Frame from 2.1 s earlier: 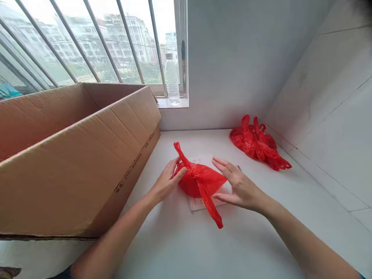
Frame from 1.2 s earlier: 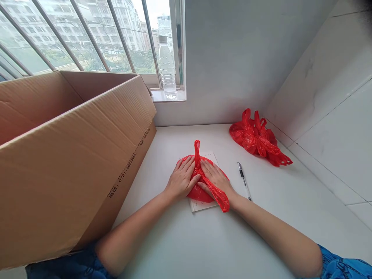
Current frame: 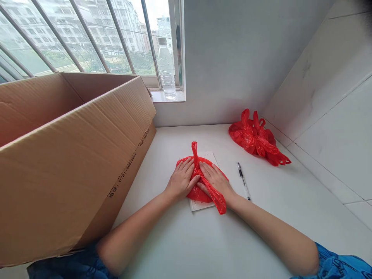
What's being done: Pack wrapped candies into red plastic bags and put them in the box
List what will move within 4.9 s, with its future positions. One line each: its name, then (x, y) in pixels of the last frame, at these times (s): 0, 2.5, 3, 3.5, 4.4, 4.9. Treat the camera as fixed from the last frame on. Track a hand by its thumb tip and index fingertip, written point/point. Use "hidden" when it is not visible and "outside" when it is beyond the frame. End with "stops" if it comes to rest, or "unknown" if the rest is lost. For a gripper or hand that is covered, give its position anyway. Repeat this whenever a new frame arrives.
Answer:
knotted red plastic bag: (201, 181) (19, 208) hidden hidden hidden hidden
red plastic bag with candies: hidden hidden (243, 130) (224, 131) (201, 173) (205, 174)
right hand: (198, 183)/(198, 164) (186, 223)/(180, 224) (243, 134)/(246, 134) (240, 129)/(234, 123) (213, 174)/(214, 175) (220, 172)/(223, 166)

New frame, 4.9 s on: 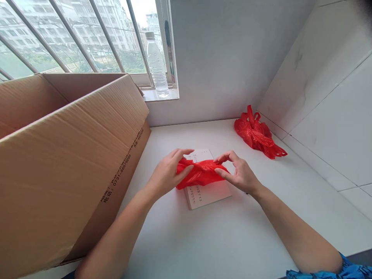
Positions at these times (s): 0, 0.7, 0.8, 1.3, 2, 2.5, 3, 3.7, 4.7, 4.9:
red plastic bag with candies: (201, 173) (201, 162) (203, 168) (208, 184) (201, 182) (201, 178) (201, 179) (202, 183) stops
red and white candy packet: hidden hidden hidden hidden (204, 177) (204, 177) (204, 177) (206, 168) (205, 179) (206, 178)
left hand: (189, 165)/(193, 158) (170, 147)/(169, 144) (183, 155)/(175, 133) (190, 184)/(195, 197) (184, 194)/(190, 175) (188, 194)/(190, 162) (193, 183)/(192, 164) (198, 168)/(195, 177) (204, 173)/(197, 176) (204, 169)/(196, 173)
right hand: (216, 170)/(219, 163) (238, 150)/(240, 156) (231, 154)/(237, 161) (216, 169)/(211, 168) (213, 179)/(208, 171) (209, 190)/(210, 162) (207, 181)/(202, 169) (216, 163)/(211, 168) (206, 176)/(207, 169) (212, 169)/(209, 165)

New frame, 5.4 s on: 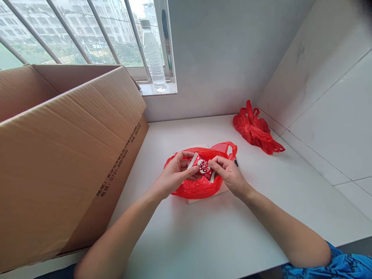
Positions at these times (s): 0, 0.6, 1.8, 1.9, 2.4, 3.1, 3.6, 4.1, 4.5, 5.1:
red and white candy packet: (202, 167) (204, 177) stops
dark brown candy packet: (193, 162) (193, 162) (193, 162) (193, 162) (193, 161) (193, 165) (193, 164) (198, 157) (199, 171) (207, 166)
left hand: (201, 166)/(197, 160) (185, 167)/(189, 165) (188, 161)/(187, 159) (188, 163)/(186, 159) (191, 162)/(193, 158) (201, 168)/(199, 156) (191, 169)/(192, 165) (191, 156)/(192, 159) (197, 161)/(202, 163) (202, 165)/(195, 171)
right hand: (209, 161)/(210, 170) (210, 167)/(205, 167) (213, 166)/(212, 159) (215, 164)/(211, 158) (209, 163)/(207, 160) (211, 163)/(211, 168) (207, 170)/(209, 170) (211, 162)/(209, 158) (203, 172)/(202, 173) (213, 159)/(211, 164)

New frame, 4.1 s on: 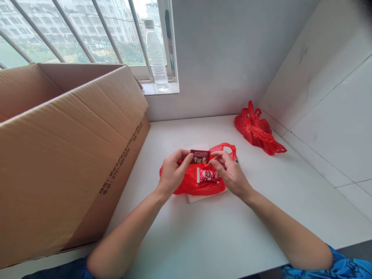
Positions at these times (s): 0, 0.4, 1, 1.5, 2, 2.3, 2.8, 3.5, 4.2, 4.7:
dark brown candy packet: (200, 157) (201, 170) (208, 165) (207, 168) (205, 166) (207, 166) (205, 168) (205, 164) (193, 175) (193, 175)
left hand: (193, 155)/(194, 158) (199, 160)/(203, 163) (204, 165)/(197, 170) (202, 163)/(196, 170) (201, 160)/(199, 166) (204, 164)/(201, 166) (199, 157)/(197, 171) (196, 157)/(194, 164) (188, 168)/(189, 167) (184, 162)/(189, 161)
right hand: (212, 162)/(210, 158) (205, 172)/(203, 172) (215, 159)/(213, 164) (212, 162)/(214, 170) (213, 162)/(212, 167) (212, 163)/(211, 168) (213, 163)/(212, 169) (215, 159)/(212, 164) (209, 167)/(206, 161) (213, 167)/(210, 161)

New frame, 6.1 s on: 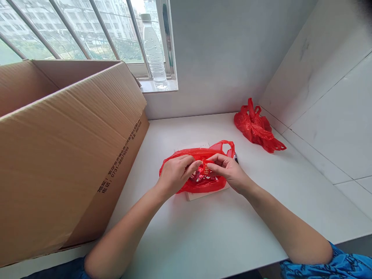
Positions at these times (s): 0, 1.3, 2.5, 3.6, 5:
red plastic bag with candies: (199, 172) (199, 172) (199, 171) (200, 172) (198, 139)
small red and gold candy: (204, 166) (204, 162) (191, 160) (201, 167) hidden
left hand: (200, 162)/(192, 174) (199, 160)/(194, 170) (180, 161)/(182, 163) (197, 162)/(195, 169) (156, 110)/(144, 90)
right hand: (208, 165)/(207, 165) (211, 161)/(215, 167) (214, 164)/(203, 161) (208, 165)/(204, 167) (256, 100)/(241, 96)

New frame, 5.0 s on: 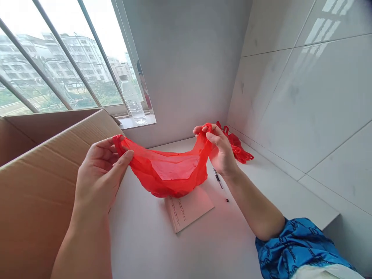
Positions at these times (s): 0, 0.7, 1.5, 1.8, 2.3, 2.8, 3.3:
red plastic bag with candies: (170, 170) (170, 186) (178, 195) (177, 193) (176, 195) (169, 188) (180, 198)
left hand: (133, 153)/(122, 139) (139, 189)/(121, 195) (182, 177)/(179, 185) (180, 178)/(178, 183) (174, 175)/(181, 176) (153, 166)/(156, 164) (176, 191)/(174, 181)
right hand: (208, 133)/(200, 131) (203, 182)/(197, 160) (171, 177)/(172, 157) (179, 162)/(172, 173) (179, 174)/(184, 173) (193, 193)/(211, 196) (189, 200)/(178, 169)

